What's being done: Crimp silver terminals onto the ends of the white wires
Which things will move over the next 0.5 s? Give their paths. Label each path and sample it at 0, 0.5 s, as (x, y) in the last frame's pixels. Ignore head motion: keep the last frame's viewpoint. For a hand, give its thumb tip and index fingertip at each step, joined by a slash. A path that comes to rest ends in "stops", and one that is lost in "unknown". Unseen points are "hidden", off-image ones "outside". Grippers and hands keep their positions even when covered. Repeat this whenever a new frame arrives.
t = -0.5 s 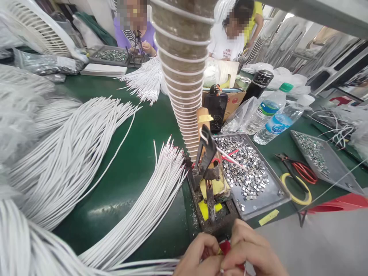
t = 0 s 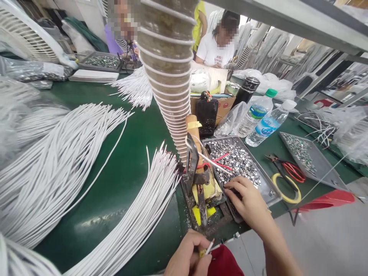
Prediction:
thin solder wire: (316, 186) (300, 198)
right hand: (228, 187)/(225, 190) (226, 234)/(224, 235)

